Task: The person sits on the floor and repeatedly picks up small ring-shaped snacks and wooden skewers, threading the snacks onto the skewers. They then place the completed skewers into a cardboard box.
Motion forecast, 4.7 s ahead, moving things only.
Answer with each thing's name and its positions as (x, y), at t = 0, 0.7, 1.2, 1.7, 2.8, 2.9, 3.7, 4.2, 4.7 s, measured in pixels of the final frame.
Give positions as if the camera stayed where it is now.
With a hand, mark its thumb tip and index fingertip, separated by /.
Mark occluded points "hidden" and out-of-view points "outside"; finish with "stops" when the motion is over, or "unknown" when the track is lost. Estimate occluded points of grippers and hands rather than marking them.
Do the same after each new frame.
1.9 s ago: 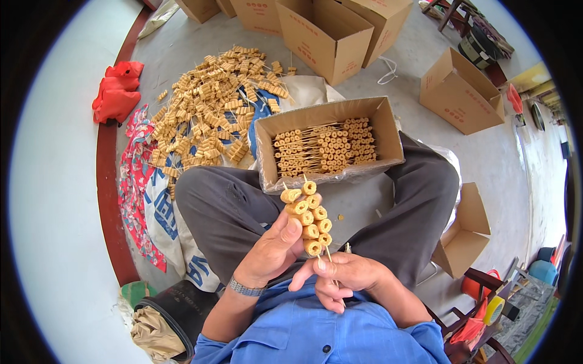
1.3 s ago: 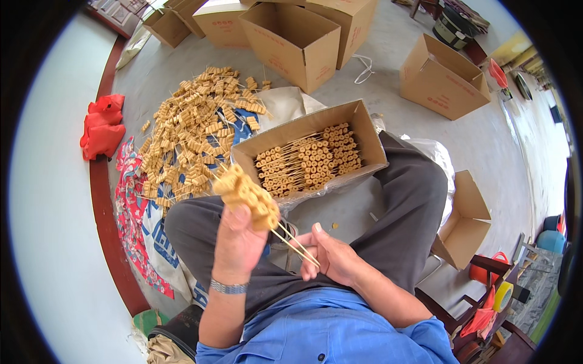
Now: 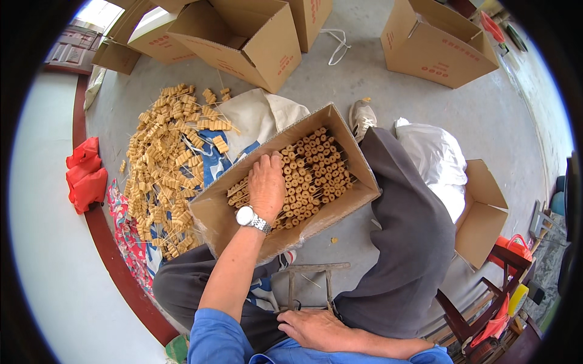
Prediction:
bunch of snack skewers: hidden hidden hidden hidden (190, 220) (192, 220) (149, 229) (120, 235) (98, 238)
left hand: (277, 170)/(275, 156) (223, 196)/(227, 196) (165, 268)/(174, 265) (212, 246)/(213, 245) (196, 228)/(196, 230) (201, 228)/(203, 230) (170, 250)/(176, 253) (144, 273)/(154, 273) (137, 293)/(136, 290)
right hand: (283, 329)/(285, 319) (290, 320)/(289, 309) (290, 315)/(293, 309) (280, 300)/(286, 294) (291, 285)/(290, 278) (293, 284)/(292, 279) (275, 289)/(278, 281) (163, 276)/(168, 270) (102, 253)/(112, 257)

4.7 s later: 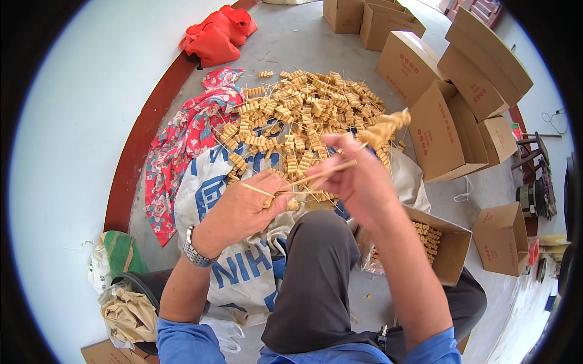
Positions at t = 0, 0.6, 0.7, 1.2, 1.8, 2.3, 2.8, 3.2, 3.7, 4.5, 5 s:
bunch of snack skewers: (378, 132) (285, 156) (276, 215) (289, 253) (303, 255) (377, 230) (395, 241) (379, 253) (409, 250) (415, 274) (411, 283)
left hand: (288, 200)/(284, 195) (308, 222)/(308, 212) (309, 235)/(321, 215) (326, 255)/(326, 237) (322, 147)/(323, 135) (262, 201)/(264, 201) (306, 164)/(307, 152) (280, 191)/(279, 191) (259, 185)/(265, 173) (393, 273)/(398, 242) (402, 262)/(399, 250)
right hand: (348, 135)/(323, 144) (358, 212)/(359, 188) (339, 226)/(334, 203) (341, 252)/(346, 216) (352, 267)/(350, 259) (376, 262)/(374, 263) (384, 271)/(373, 279) (375, 282)/(360, 289) (391, 290)/(374, 293) (392, 315)/(374, 318) (388, 325)/(372, 328)

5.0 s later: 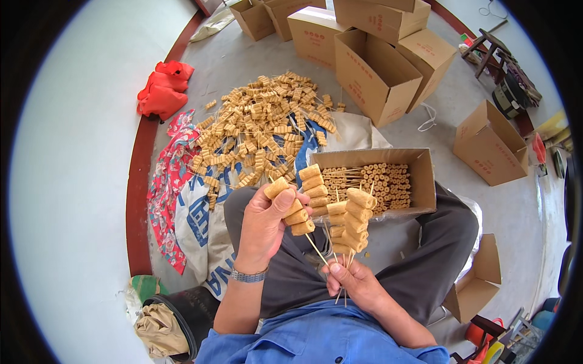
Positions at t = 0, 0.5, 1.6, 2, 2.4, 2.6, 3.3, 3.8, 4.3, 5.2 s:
bunch of snack skewers: (344, 217) (354, 216) (328, 235) (323, 241) (318, 237) (304, 233) (311, 232) (306, 235) (310, 234) (311, 219)
left hand: (284, 192)/(291, 186) (258, 190)/(287, 184) (285, 232)/(304, 198) (294, 243)/(313, 209) (296, 245)/(317, 222) (278, 239)/(300, 214) (287, 238)/(308, 213) (283, 245)/(310, 213) (287, 243)/(311, 215) (309, 239)/(323, 205)
right hand: (335, 264)/(323, 272) (349, 260)/(336, 268) (358, 251)/(340, 266) (350, 264)/(337, 286) (340, 258)/(328, 275) (343, 253)/(333, 266) (339, 265)/(336, 260) (352, 251)/(358, 245) (337, 263)/(345, 256) (308, 254)/(333, 200)

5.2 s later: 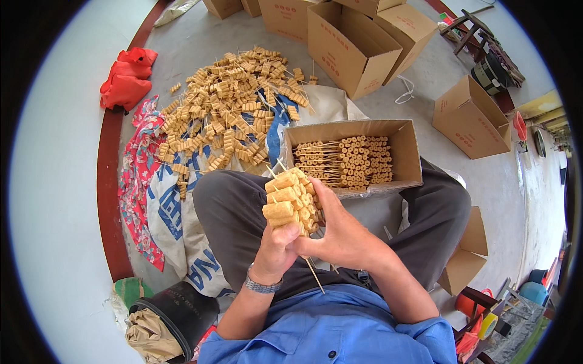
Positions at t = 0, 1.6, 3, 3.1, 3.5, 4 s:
bunch of snack skewers: (291, 202) (325, 184) hidden hidden hidden hidden
bunch of snack skewers: hidden hidden (223, 169) (223, 168) (226, 170) (198, 125)
left hand: (293, 226)/(303, 185) (273, 178)/(271, 152) (211, 194)/(210, 189) (213, 195)/(213, 193) (218, 202)/(216, 205) (201, 153)/(212, 159)
right hand: (293, 242)/(314, 178) (326, 199)/(320, 173) (351, 182)/(350, 171) (352, 185)/(352, 174) (343, 174)/(342, 164) (249, 145)/(249, 138)

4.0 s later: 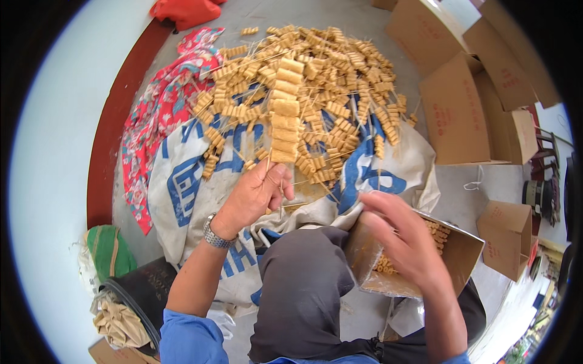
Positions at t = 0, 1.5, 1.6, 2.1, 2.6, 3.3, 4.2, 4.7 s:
bunch of snack skewers: (285, 114) (376, 116) (395, 114) (408, 139) (391, 150) (401, 164) (412, 173) (411, 172)
left hand: (281, 167)/(288, 179) (332, 205)/(333, 198) (292, 181)/(286, 171) (229, 149)/(211, 149) (240, 161)/(224, 153) (267, 201)/(265, 195) (297, 162)/(291, 155) (278, 156)/(273, 153)
right hand: (372, 220)/(368, 200) (354, 156)/(341, 167) (376, 155)/(360, 163) (391, 183)/(376, 196) (384, 191)/(372, 205) (394, 209)/(382, 220) (405, 217)/(391, 227) (406, 215)/(393, 226)

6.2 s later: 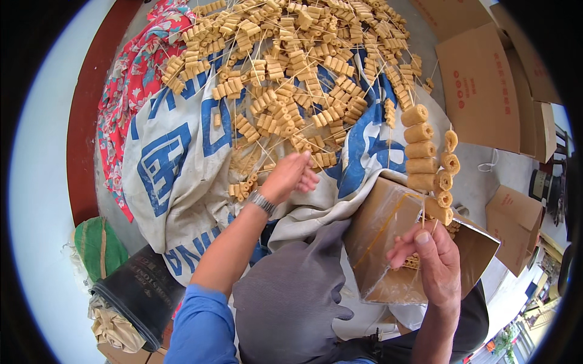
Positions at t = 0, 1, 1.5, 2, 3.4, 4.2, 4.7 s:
bunch of snack skewers: (430, 162) (418, 161) (420, 160) (532, 165) (471, 253) (449, 216) (483, 272)
single snack skewer: hidden hidden hidden hidden hidden (319, 161) (510, 237)
left hand: (308, 151)/(312, 166) (304, 120)/(311, 136) (311, 154)/(314, 162) (335, 189)/(329, 211) (450, 339)/(434, 315) (306, 162)/(306, 170) (422, 344)/(415, 333)
right hand: (423, 233)/(405, 240) (415, 230)/(397, 239) (415, 230)/(398, 236) (483, 265)/(475, 244) (439, 320)/(422, 326) (430, 286)/(413, 289) (434, 334)/(412, 332)

